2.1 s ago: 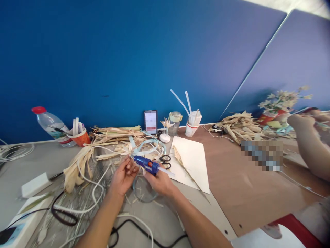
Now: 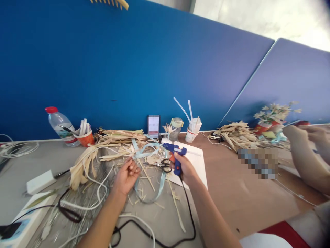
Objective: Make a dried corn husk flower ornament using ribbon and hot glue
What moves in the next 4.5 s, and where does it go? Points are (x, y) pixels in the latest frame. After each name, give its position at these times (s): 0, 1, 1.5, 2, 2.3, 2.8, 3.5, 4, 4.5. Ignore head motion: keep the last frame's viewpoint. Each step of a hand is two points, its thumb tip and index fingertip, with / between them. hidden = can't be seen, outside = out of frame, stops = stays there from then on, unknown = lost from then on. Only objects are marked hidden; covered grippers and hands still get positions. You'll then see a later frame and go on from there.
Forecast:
blue hot glue gun: (176, 154) (186, 160) (191, 163) stops
corn husk flower: (132, 156) (135, 157) (139, 156) (144, 155) (146, 155) (143, 157) stops
left hand: (134, 161)/(131, 160) (135, 161)/(133, 159) (138, 161)/(138, 157) (139, 165)/(143, 158) (143, 166)/(145, 158) (141, 159)/(145, 160) (144, 163)/(144, 161) (145, 165)/(145, 162) (144, 163)/(143, 163)
right hand: (174, 153)/(172, 156) (177, 157)/(174, 157) (143, 160)/(140, 165) (142, 158)/(144, 161) (148, 157)/(149, 161) (143, 161)/(147, 167) (144, 164)/(143, 167) (144, 164)/(141, 165) (144, 163)/(145, 166)

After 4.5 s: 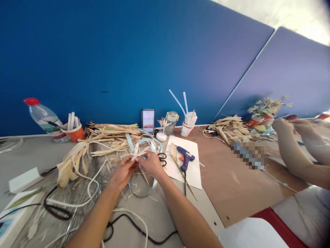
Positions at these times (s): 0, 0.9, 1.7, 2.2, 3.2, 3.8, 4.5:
blue hot glue gun: (186, 156) (186, 156) (191, 150) (158, 152) (143, 164) stops
corn husk flower: (136, 153) (129, 153) (128, 153) stops
light blue ribbon: (149, 145) (145, 150) (145, 150) (141, 146) (145, 146) stops
left hand: (137, 158)/(136, 157) (131, 157)/(129, 158) (130, 156)/(128, 158) (127, 156)/(126, 156) stops
right hand: (137, 158)/(138, 161) (188, 158)/(189, 163) (190, 152)/(189, 154) (159, 159)/(155, 157) (143, 171)/(142, 167) stops

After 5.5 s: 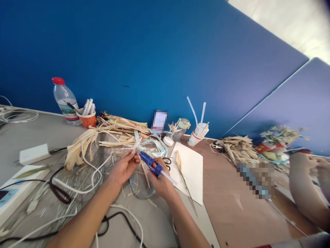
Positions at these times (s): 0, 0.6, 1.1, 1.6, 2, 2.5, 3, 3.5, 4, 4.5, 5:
blue hot glue gun: (151, 163) (164, 160) (197, 167) (192, 167) stops
corn husk flower: (137, 147) (137, 147) (134, 146) (136, 146) (137, 148) (139, 148) (144, 150) (144, 151) (145, 150) (145, 154) (144, 154)
left hand: (136, 153)/(133, 151) (134, 152)/(132, 151) (134, 152)/(131, 151) (136, 152)/(132, 151) (138, 153)/(134, 153) (139, 154)/(136, 154) (143, 155)/(139, 154) (143, 155)/(141, 153) (139, 153)/(141, 152) (144, 157)/(146, 154) (146, 159)/(147, 155)
right hand: (149, 170)/(149, 166) (159, 166)/(158, 161) (198, 162)/(197, 169) (195, 160)/(191, 173) (177, 157)/(175, 160) (146, 149)/(142, 153) (142, 154)/(140, 156) (142, 155)/(141, 155) (147, 153)/(149, 159) (144, 158)/(145, 160) (144, 158)/(145, 161)

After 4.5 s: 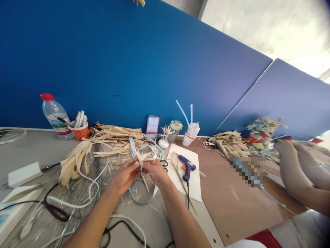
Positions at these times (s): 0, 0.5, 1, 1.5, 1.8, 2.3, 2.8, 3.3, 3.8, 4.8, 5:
left hand: (141, 162)/(142, 159) (142, 164)/(143, 161) (139, 164)/(136, 162) (138, 164)/(135, 162) (138, 163)/(137, 161) (137, 163)/(136, 160) (142, 168)/(143, 164) (141, 166)/(139, 164) (140, 163)/(139, 162) (139, 160)/(138, 158) (139, 161)/(138, 159)
right hand: (140, 164)/(142, 165) (140, 163)/(142, 167) (137, 164)/(140, 167) (140, 164)/(142, 166) (142, 162)/(142, 164) (146, 156)/(144, 161) (145, 169)/(147, 171) (146, 165)/(147, 167) (145, 164)/(144, 167) (141, 159)/(141, 165) (141, 161)/(142, 165)

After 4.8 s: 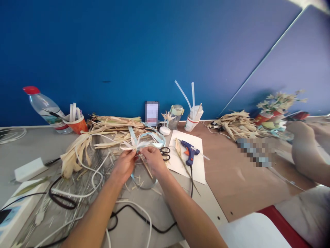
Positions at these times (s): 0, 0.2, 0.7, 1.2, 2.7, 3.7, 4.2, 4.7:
light blue ribbon: (151, 141) (150, 141) (148, 143) (148, 143) (146, 149) (151, 140) (149, 146) (150, 145)
right hand: (140, 148)/(141, 154) (141, 150)/(142, 154) (141, 152)/(141, 156) (139, 151)/(139, 154) (150, 143)/(149, 148) (142, 153)/(144, 156) (168, 149)/(165, 149) (187, 154)/(192, 158)

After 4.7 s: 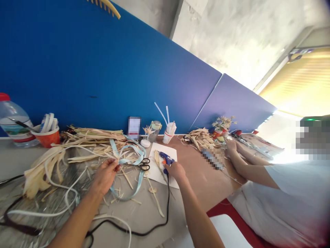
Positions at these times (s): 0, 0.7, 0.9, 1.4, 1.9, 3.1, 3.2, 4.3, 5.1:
blue hot glue gun: (167, 161) (169, 156) (165, 151) (143, 157) (137, 162) (134, 166) (135, 165) (132, 167) (133, 167)
light blue ribbon: (133, 156) (131, 155) (131, 155) (132, 148) (133, 150) stops
right hand: (164, 164)/(169, 168) (172, 156)/(167, 157) (167, 154)/(161, 155) (138, 167)/(136, 167) (133, 173)/(134, 170) (130, 176)/(133, 176) (130, 174)/(133, 175) (128, 177)/(131, 177) (128, 178)/(131, 179)

